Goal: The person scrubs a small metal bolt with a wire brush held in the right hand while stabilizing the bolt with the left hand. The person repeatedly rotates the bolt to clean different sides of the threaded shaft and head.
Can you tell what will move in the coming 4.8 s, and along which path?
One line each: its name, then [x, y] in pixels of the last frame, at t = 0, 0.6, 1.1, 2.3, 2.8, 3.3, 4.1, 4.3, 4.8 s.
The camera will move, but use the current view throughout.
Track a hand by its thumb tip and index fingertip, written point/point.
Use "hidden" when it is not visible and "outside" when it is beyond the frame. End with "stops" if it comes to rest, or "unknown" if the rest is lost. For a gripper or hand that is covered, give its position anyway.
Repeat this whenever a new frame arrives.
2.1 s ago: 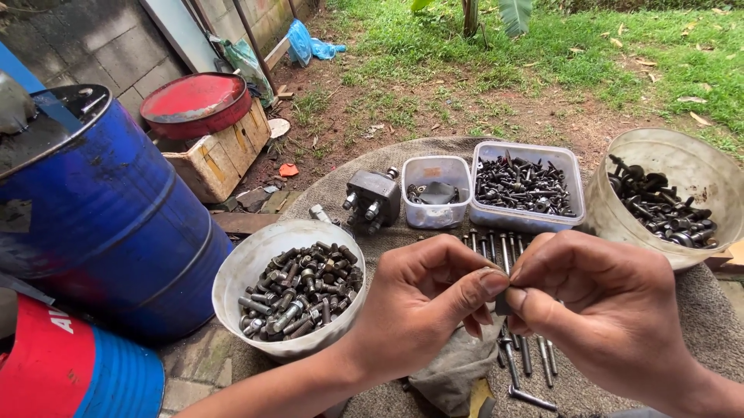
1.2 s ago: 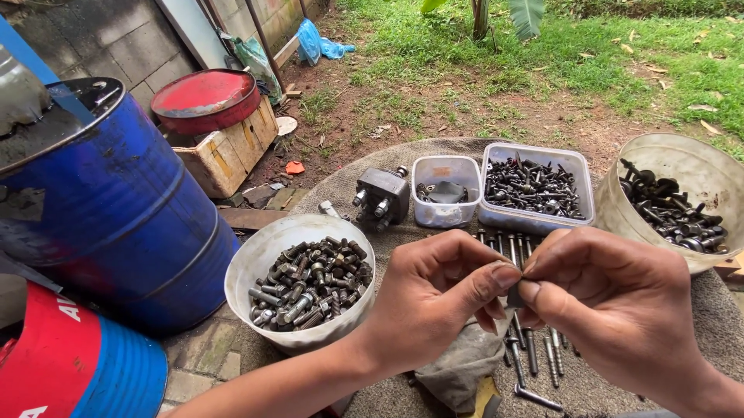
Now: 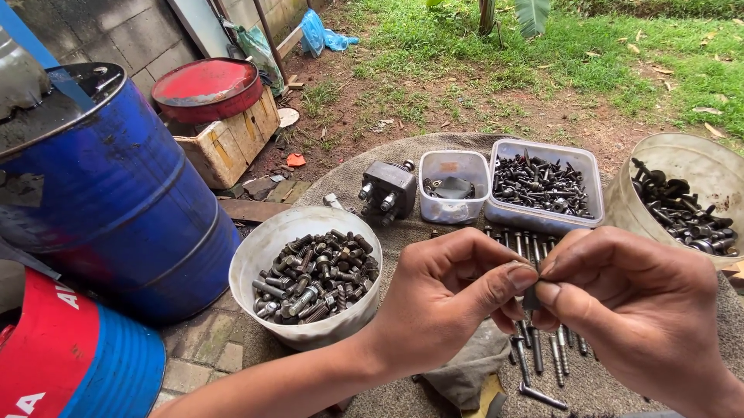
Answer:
left hand: [527, 280]/[525, 276] [530, 288]/[539, 270] [529, 284]/[531, 273] [525, 276]/[530, 267] stops

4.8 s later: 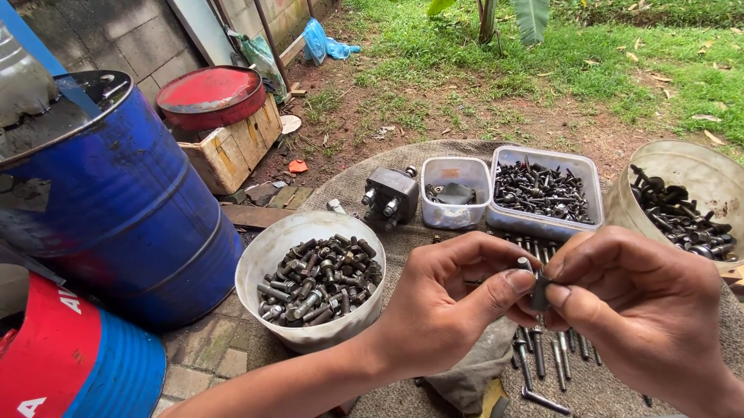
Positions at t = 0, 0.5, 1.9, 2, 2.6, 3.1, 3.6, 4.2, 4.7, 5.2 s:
right hand: [551, 288]/[560, 288] [549, 287]/[561, 292] [551, 294]/[563, 297] [551, 292]/[564, 296] [556, 288]/[567, 293] [553, 294]/[564, 298] [551, 293]/[562, 295] [548, 292]/[556, 300] [545, 293]/[555, 302] [541, 301]/[554, 299]

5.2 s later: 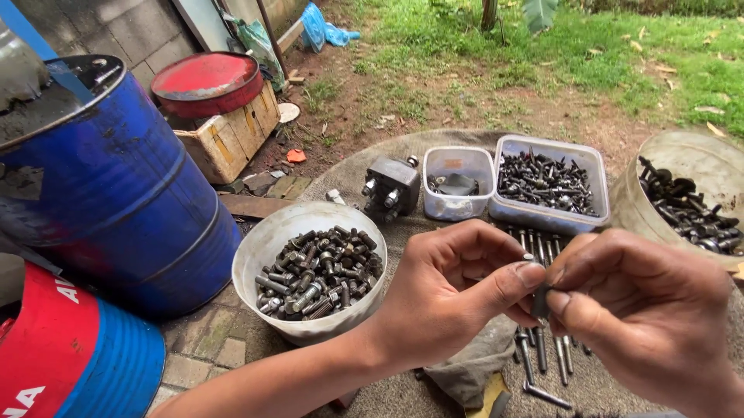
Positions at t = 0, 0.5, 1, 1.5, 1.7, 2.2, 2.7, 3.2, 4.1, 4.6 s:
right hand: [549, 296]/[563, 294] [552, 291]/[561, 293] [556, 291]/[567, 294] [553, 289]/[563, 289] [556, 290]/[563, 290] [554, 290]/[564, 292] [553, 292]/[563, 291] [562, 285]/[571, 289] [551, 294]/[563, 294] [556, 287]/[570, 291]

